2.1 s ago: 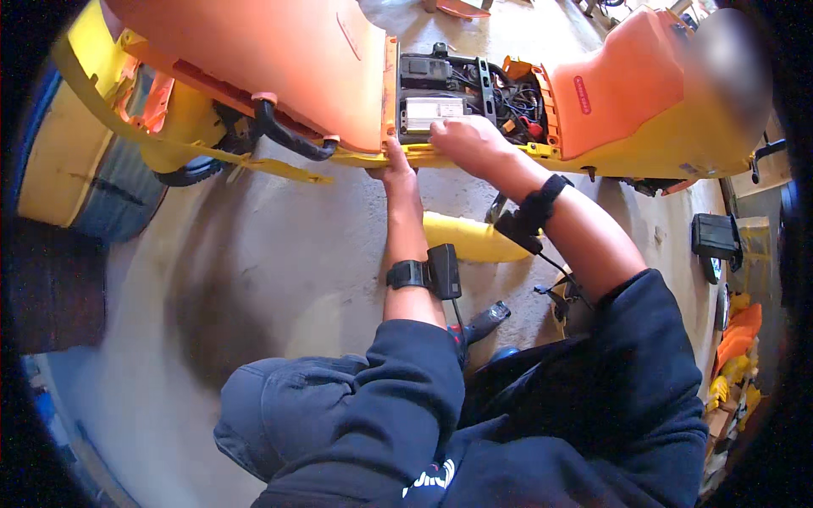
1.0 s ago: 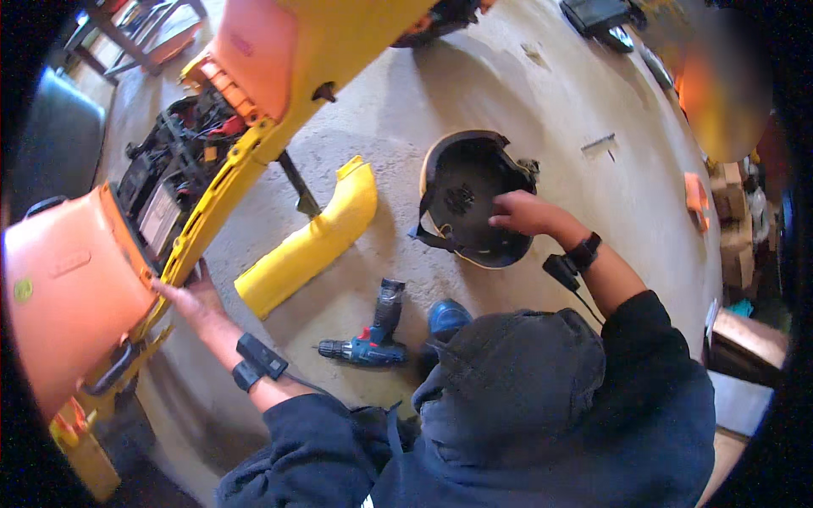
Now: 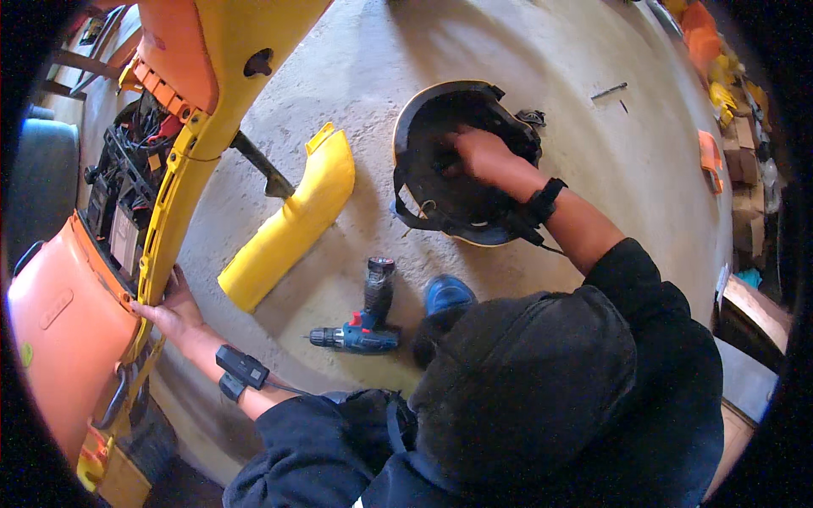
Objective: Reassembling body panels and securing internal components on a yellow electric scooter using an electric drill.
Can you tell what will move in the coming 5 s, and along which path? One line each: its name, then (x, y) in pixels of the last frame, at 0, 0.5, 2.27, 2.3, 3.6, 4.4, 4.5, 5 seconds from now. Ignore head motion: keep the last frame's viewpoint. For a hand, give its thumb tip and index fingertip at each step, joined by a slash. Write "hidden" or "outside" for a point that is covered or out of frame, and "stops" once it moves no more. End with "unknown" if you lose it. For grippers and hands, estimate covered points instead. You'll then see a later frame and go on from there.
small dark screw: hidden hidden hidden hidden (387, 58) (145, 231) (145, 237) (151, 241)
left hand: (125, 302)/(139, 267) (127, 303)/(139, 267) (127, 305)/(136, 268) (127, 305)/(135, 267) (140, 296)/(145, 269) (157, 246)/(155, 243) (165, 230)/(162, 233) (169, 225)/(156, 277)
right hand: (455, 171)/(443, 142) (468, 165)/(459, 143) (463, 163)/(455, 146) (459, 166)/(451, 146) (407, 64)/(402, 61) (146, 228)/(142, 223) (144, 232)/(141, 227) (153, 232)/(151, 231)

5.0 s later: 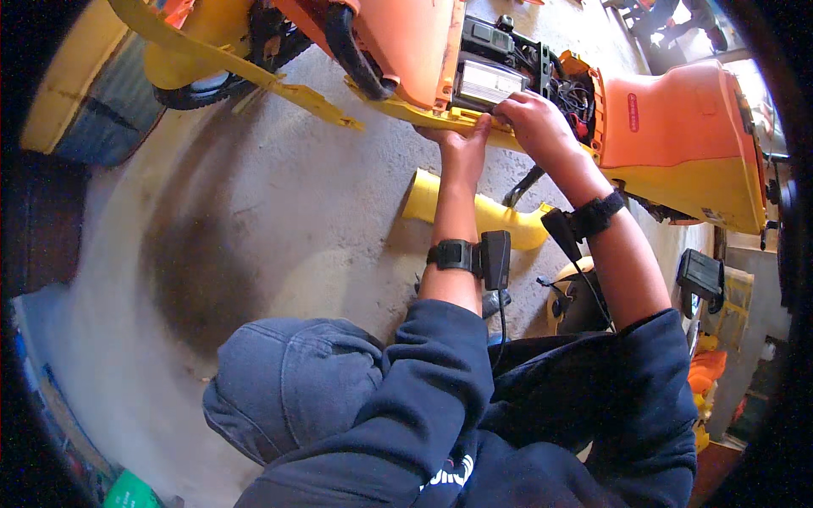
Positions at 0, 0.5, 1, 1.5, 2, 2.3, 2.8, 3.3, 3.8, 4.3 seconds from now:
blue and black cordless drill: (490, 305) (490, 305) (490, 305) (490, 305) (490, 305) (490, 305) (490, 305) (490, 305) (480, 311) (632, 199)
left hand: (489, 121)/(413, 103) (481, 116)/(456, 102) (483, 120)/(418, 110) (486, 116)/(440, 94) (468, 108)/(457, 109) (460, 103)/(450, 104) (462, 102)/(457, 103) (478, 117)/(468, 107) (475, 113)/(459, 105) (483, 123)/(460, 109)
right hand: (509, 119)/(506, 115) (514, 125)/(517, 119) (506, 122)/(507, 113) (498, 112)/(511, 109) (487, 114)/(488, 108) (483, 113)/(478, 102) (491, 115)/(491, 110) (462, 314)/(446, 298) (478, 309)/(444, 289) (616, 233)/(605, 178)

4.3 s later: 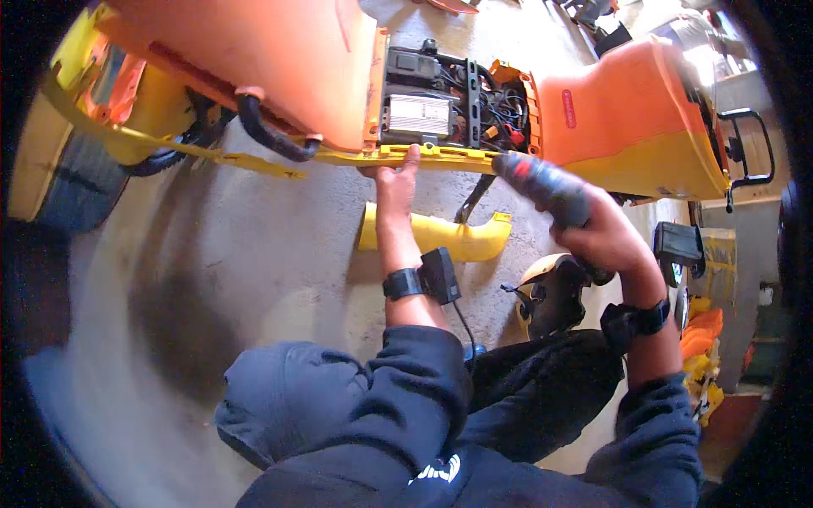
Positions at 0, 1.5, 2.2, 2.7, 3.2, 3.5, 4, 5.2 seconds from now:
blue and black cordless drill: (561, 206) (501, 161) (490, 139) (491, 128) (506, 139) (556, 189) (563, 194) (554, 212)
left hand: (422, 150)/(400, 138) (442, 142)/(399, 121) (436, 146)/(363, 142) (441, 145)/(378, 136) (423, 142)/(410, 134) (416, 146)/(388, 142) (412, 143)/(372, 133) (370, 150)/(342, 158)
right hand: (556, 238)/(539, 186) (501, 171)/(498, 161) (475, 136)/(471, 125) (504, 136)/(482, 130) (492, 142)/(487, 142) (537, 186)/(526, 179) (533, 196)/(523, 186) (519, 209)/(513, 201)

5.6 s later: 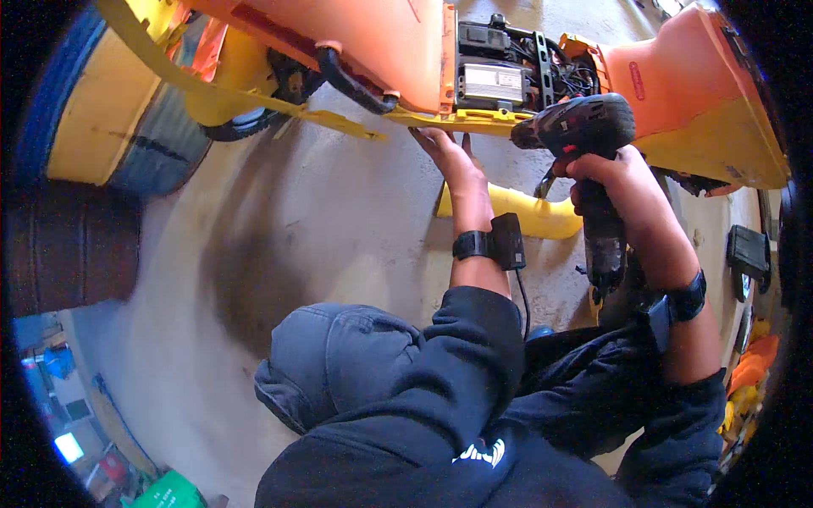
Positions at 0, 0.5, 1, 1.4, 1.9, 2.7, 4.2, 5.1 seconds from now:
blue and black cordless drill: (587, 145) (576, 146) (566, 151) (562, 149) (574, 169) (570, 171) (550, 176) (597, 150)
left hand: (421, 125)/(411, 121) (388, 120)/(385, 120) (398, 122)/(396, 122) (413, 121)/(408, 119) (437, 131)/(458, 119) (432, 129)/(458, 121) (440, 126)/(469, 126) (418, 120)/(470, 83)
right hand: (572, 166)/(569, 159) (567, 167)/(559, 154) (559, 171)/(553, 157) (556, 175)/(546, 160) (554, 184)/(549, 171) (552, 180)/(541, 173) (531, 192)/(525, 181) (606, 167)/(569, 160)

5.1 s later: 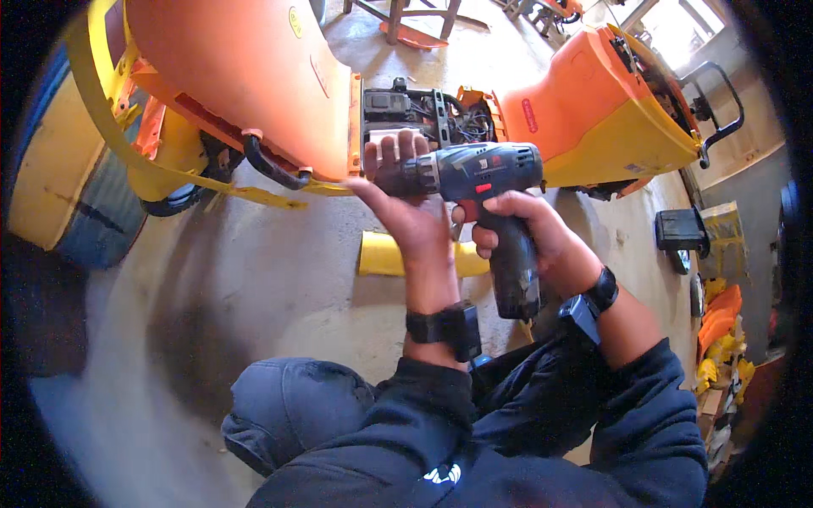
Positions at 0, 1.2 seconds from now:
blue and black cordless drill: (485, 188) (486, 211)
left hand: (334, 188)/(374, 151) (338, 148)/(366, 174)
right hand: (494, 201)/(463, 202) (478, 259)/(459, 229)

